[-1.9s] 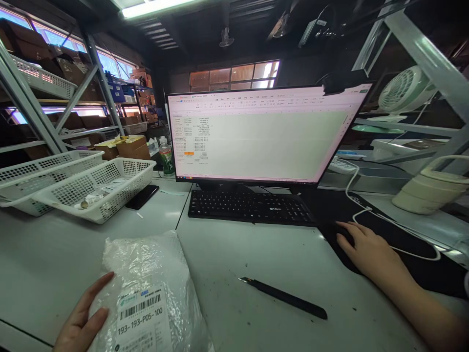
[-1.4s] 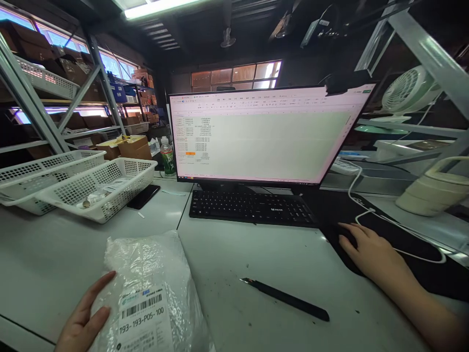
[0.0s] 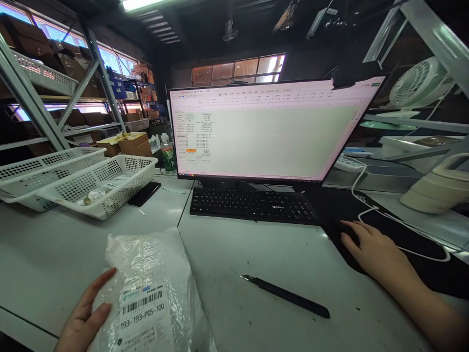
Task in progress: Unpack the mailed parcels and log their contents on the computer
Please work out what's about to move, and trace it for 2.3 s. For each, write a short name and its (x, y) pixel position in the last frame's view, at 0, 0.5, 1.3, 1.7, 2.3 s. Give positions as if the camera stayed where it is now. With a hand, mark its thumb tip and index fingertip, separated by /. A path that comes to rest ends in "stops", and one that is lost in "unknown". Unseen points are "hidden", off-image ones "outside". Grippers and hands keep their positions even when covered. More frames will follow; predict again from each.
left hand: (106, 286)/(112, 270) (107, 287)/(112, 271) (109, 286)/(113, 272) (110, 288)/(108, 272) (94, 294)/(99, 291)

